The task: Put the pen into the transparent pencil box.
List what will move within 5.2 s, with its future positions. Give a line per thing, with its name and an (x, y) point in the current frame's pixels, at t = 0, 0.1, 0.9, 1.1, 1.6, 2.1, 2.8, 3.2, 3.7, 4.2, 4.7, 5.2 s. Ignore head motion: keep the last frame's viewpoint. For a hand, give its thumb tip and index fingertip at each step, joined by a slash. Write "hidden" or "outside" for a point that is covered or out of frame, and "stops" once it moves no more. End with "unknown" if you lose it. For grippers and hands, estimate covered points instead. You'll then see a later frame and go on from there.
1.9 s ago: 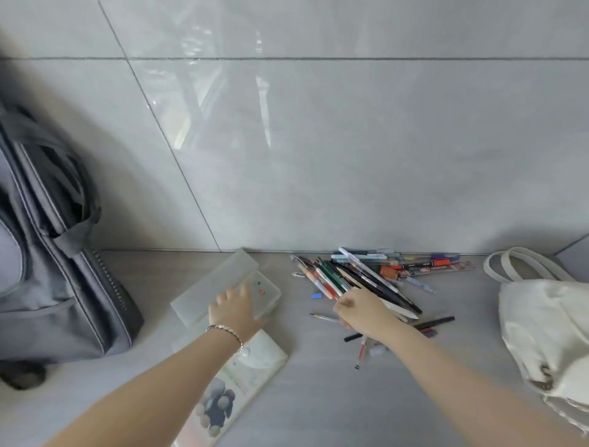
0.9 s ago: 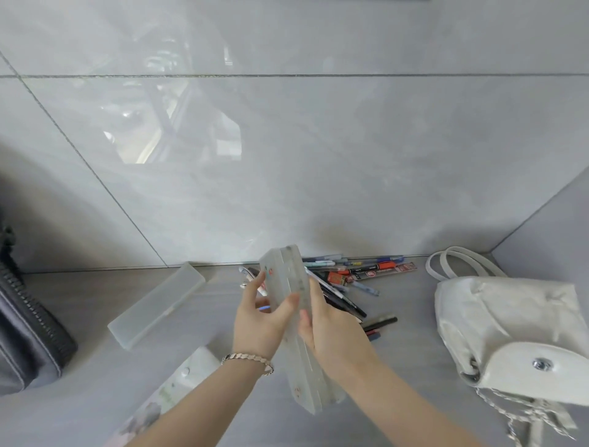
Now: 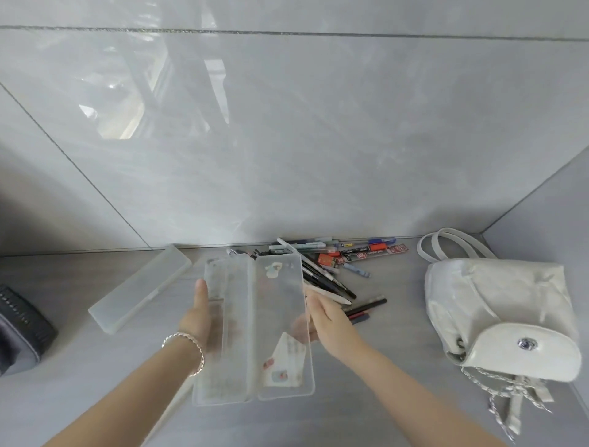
transparent pencil box with stickers: (252, 329) (250, 329) (249, 336) (254, 338) (244, 346) (265, 356) (274, 336) (273, 345) (268, 346) (271, 354) (266, 331) (270, 330)
navy pen with clear cap: (350, 323) (350, 323) (350, 323) (350, 323) (335, 334) (271, 363) (266, 340) (267, 350) (266, 342) (265, 363) (246, 327) (252, 351)
slim translucent gray pen: hidden hidden (342, 303) (348, 302) (331, 332) (260, 384) (317, 307) (310, 288) (261, 365) (265, 363) (268, 361) (271, 359)
long black pencil: (364, 308) (364, 308) (351, 305) (358, 303) (373, 308) stops
left hand: (203, 281)/(225, 300) (205, 278)/(212, 300) (203, 287)/(222, 314) (208, 293)/(221, 323) (193, 293)/(212, 325) (226, 289)/(243, 322) (215, 286)/(235, 310) (220, 284)/(240, 316) (213, 295)/(235, 323) (217, 299)/(237, 321) (208, 280)/(220, 303) (221, 275)/(240, 303)
right hand: (305, 297)/(285, 298) (330, 293)/(320, 296) (354, 311)/(357, 299) (358, 307)/(361, 302) (337, 334)/(341, 328) (283, 346)/(267, 357) (315, 312)/(281, 305) (273, 300)/(262, 313) (232, 352)/(246, 307) (249, 321)/(258, 305) (256, 360)/(235, 366) (249, 294)/(245, 277)

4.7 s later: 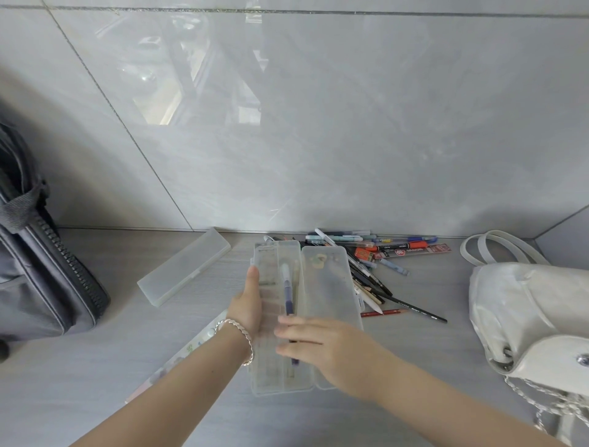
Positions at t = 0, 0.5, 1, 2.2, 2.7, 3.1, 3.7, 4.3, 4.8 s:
transparent pencil box with stickers: (304, 318) (308, 318) (297, 313) (308, 322) (326, 324) (324, 322) (329, 354) (317, 321) (318, 318)
navy pen with clear cap: (290, 312) (290, 336) (282, 326) (292, 336) (307, 341) (319, 345) (312, 381) (296, 340) (297, 333)
slim translucent gray pen: (299, 346) (302, 342) (293, 322) (304, 332) (318, 346) hidden hidden (309, 337) (309, 333)
white capped gel pen: (341, 251) (341, 251) (334, 247) (353, 227) (340, 267) (321, 298) (318, 382) (305, 326) (304, 324)
clear pen with black ink: hidden hidden hidden (340, 278) (318, 331) hidden hidden (315, 330) (314, 325)
left hand: (251, 264)/(259, 287) (263, 260)/(277, 289) (260, 258)/(271, 288) (267, 265)/(278, 295) (270, 270)/(282, 295) (273, 272)/(284, 293) (289, 289)/(311, 317) (280, 260)/(287, 285) (277, 261)/(288, 288)
right hand: (300, 344)/(277, 348) (293, 280)/(288, 263) (334, 245)/(339, 250) (343, 251)/(353, 259) (326, 270)/(329, 279) (313, 304)/(316, 311) (303, 307)/(315, 300) (362, 241)/(367, 233) (364, 249)/(359, 238)

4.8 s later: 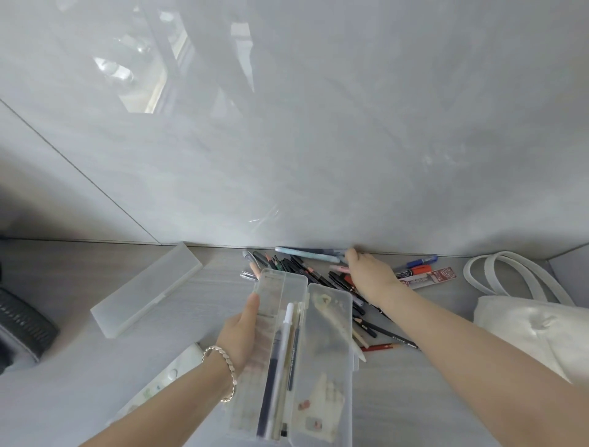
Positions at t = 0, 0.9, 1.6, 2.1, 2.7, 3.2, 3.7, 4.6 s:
transparent pencil box with stickers: (296, 359) (284, 370) (313, 398) (317, 402) (315, 414) (312, 436) (310, 423) (299, 369)
navy pen with clear cap: (271, 380) (258, 390) (295, 424) (296, 428) (296, 444) outside (285, 445) (306, 423)
slim translucent gray pen: (285, 378) (274, 390) hidden hidden hidden hidden hidden hidden
white capped gel pen: (281, 364) (267, 377) (306, 424) (307, 416) (308, 426) (305, 444) (300, 428) (294, 325)
clear pen with black ink: (292, 369) (280, 377) (318, 420) (320, 417) (321, 430) outside (310, 434) hidden
coral mini highlighter: (341, 268) (342, 295) (295, 316) (345, 310) (323, 312) (305, 343) (297, 326) (257, 305)
purple mini highlighter: hidden hidden hidden (296, 319) (303, 333) (307, 358) (305, 342) (272, 305)
gray-green mini highlighter: hidden hidden hidden (328, 313) (292, 329) hidden hidden (264, 306)
orange and black eraser: (351, 280) (351, 280) (351, 280) (351, 280) (351, 280) (351, 280) (331, 302) (278, 358)
left hand: (250, 291)/(265, 318) (226, 307)/(240, 327) (258, 323)/(278, 345) (262, 324)/(280, 350) (271, 327)/(283, 357) (277, 333)/(286, 361) (279, 327)/(289, 356) (259, 309)/(277, 322)
right hand: (355, 270)/(349, 256) (344, 300)/(349, 297) (282, 318)/(286, 339) (329, 307)/(327, 324) (306, 314)/(308, 307) (293, 333)/(291, 338) (300, 313)/(302, 308) (269, 368)/(267, 355)

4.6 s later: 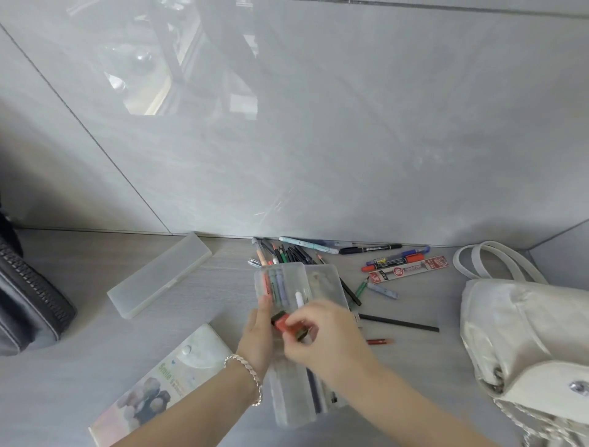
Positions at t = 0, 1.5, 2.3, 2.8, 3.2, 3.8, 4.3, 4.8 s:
transparent pencil box with stickers: (306, 341) (234, 333) (226, 338) (253, 333) (263, 326) (272, 328) (287, 325) (302, 319)
navy pen with clear cap: (313, 387) (215, 357) (208, 362) (241, 356) hidden hidden hidden (291, 342)
white capped gel pen: (301, 302) (224, 342) (216, 347) (243, 338) (247, 300) (254, 299) (267, 301) (296, 326)
clear pen with black ink: hidden (233, 342) (226, 347) (253, 335) (259, 306) (270, 307) (280, 308) (305, 324)
coral mini highlighter: (267, 284) (204, 275) (192, 282) (195, 288) (203, 283) (213, 287) (223, 285) (253, 265)
purple mini highlighter: (281, 284) (218, 279) (207, 283) (211, 286) (219, 280) (230, 283) (240, 282) (268, 267)
gray-green mini highlighter: (273, 285) (211, 278) (199, 282) (203, 289) (211, 282) (222, 286) (232, 284) (261, 268)
orange and black eraser: (289, 324) (206, 319) (196, 324) (213, 327) (227, 320) (237, 327) (249, 320) (270, 309)
pink mini highlighter: hidden (319, 297) (312, 295) (300, 308) (255, 355) hidden hidden (285, 365)
yellow mini highlighter: hidden (328, 317) hidden hidden (266, 354) hidden hidden (276, 369)
left hand: (270, 284)/(284, 303) (192, 279)/(210, 294) (178, 285)/(199, 303) (189, 294)/(217, 307) (194, 287)/(219, 302) (204, 286)/(233, 308) (224, 290)/(258, 304) (245, 269)/(265, 286)
right hand: (282, 333)/(279, 323) (337, 280)/(333, 263) (323, 303)/(318, 294) (295, 294)/(293, 288) (249, 356)/(243, 353) (247, 335)/(227, 322) (256, 372)/(244, 352) (393, 281)/(388, 274)

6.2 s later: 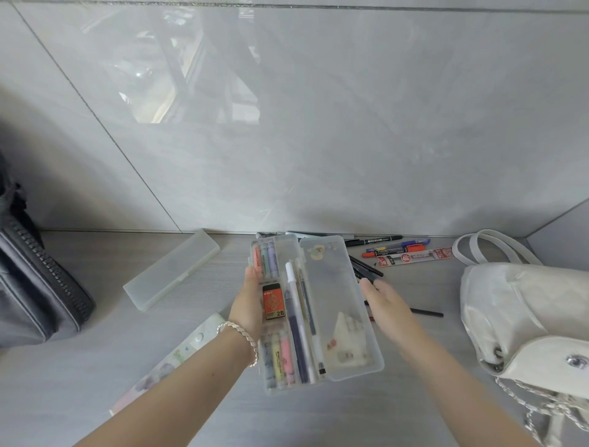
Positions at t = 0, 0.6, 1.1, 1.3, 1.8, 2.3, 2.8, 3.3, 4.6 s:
transparent pencil box with stickers: (313, 312) (303, 313) (293, 310) (298, 328) (306, 325) (290, 322) (288, 316) (289, 314) (316, 304)
white retractable pen: (354, 295) (354, 295) (354, 295) (354, 295) (354, 295) (354, 295) (345, 273) (349, 258) (312, 298)
dark blue-gray retractable pen: hidden hidden hidden hidden hidden hidden hidden (351, 264) (323, 321)
left hand: (250, 266)/(277, 276) (293, 282)/(293, 284) (308, 264)/(288, 280) (299, 273)/(298, 284) (304, 275)/(302, 289) (236, 269)/(263, 284) (234, 266)/(239, 288) (235, 267)/(240, 291) (270, 256)/(284, 272)
right hand: (357, 281)/(355, 284) (289, 334)/(320, 272) (288, 324)/(300, 295) (284, 314)/(287, 294) (300, 297)/(307, 273) (336, 288)/(319, 286) (349, 284)/(352, 275) (354, 265)/(356, 265) (303, 288)/(296, 258)

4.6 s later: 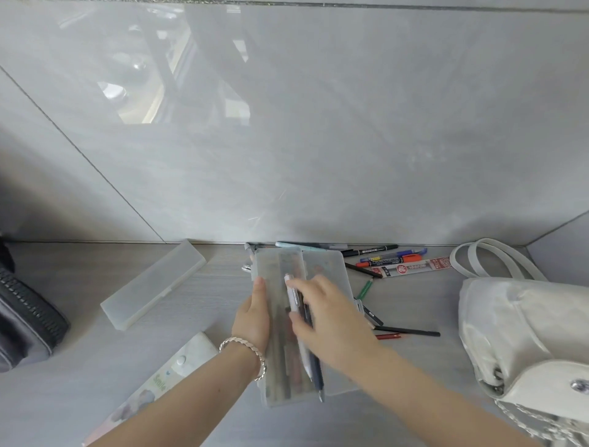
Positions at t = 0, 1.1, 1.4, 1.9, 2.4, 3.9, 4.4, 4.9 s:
transparent pencil box with stickers: (306, 324) (313, 323) (305, 328) (299, 327) (294, 336) (295, 326) (276, 322) (284, 324)
white retractable pen: (299, 327) (313, 336) (298, 331) (284, 338) (281, 346) (289, 311) (259, 307) (254, 334)
dark blue-gray retractable pen: (312, 348) (322, 373) (315, 349) (301, 329) (297, 346) (294, 338) (275, 334) (284, 337)
red and black marker: (390, 262) (318, 319) (292, 343) (277, 337) (265, 349) (268, 332) (246, 329) (252, 340)
blue ballpoint with yellow label: (396, 255) (306, 312) (288, 335) (283, 340) (276, 342) (277, 334) (256, 332) (264, 340)
black marker: (370, 250) (370, 250) (370, 250) (370, 250) (370, 250) (363, 251) (356, 244) (347, 233)
pale turquoise pen: (302, 246) (302, 246) (302, 246) (302, 246) (302, 246) (302, 246) (297, 248) (311, 238)
left hand: (256, 275)/(272, 289) (267, 261)/(280, 287) (263, 275)/(288, 303) (241, 280)/(261, 304) (239, 283)/(268, 306) (253, 271)/(275, 295) (235, 266)/(255, 290) (235, 281)/(270, 302)
right hand: (291, 312)/(283, 278) (307, 320)/(298, 320) (303, 344)/(284, 345) (280, 404)/(286, 327) (266, 374)/(291, 314) (373, 256)/(360, 246) (327, 257)/(323, 249) (326, 239)/(332, 246)

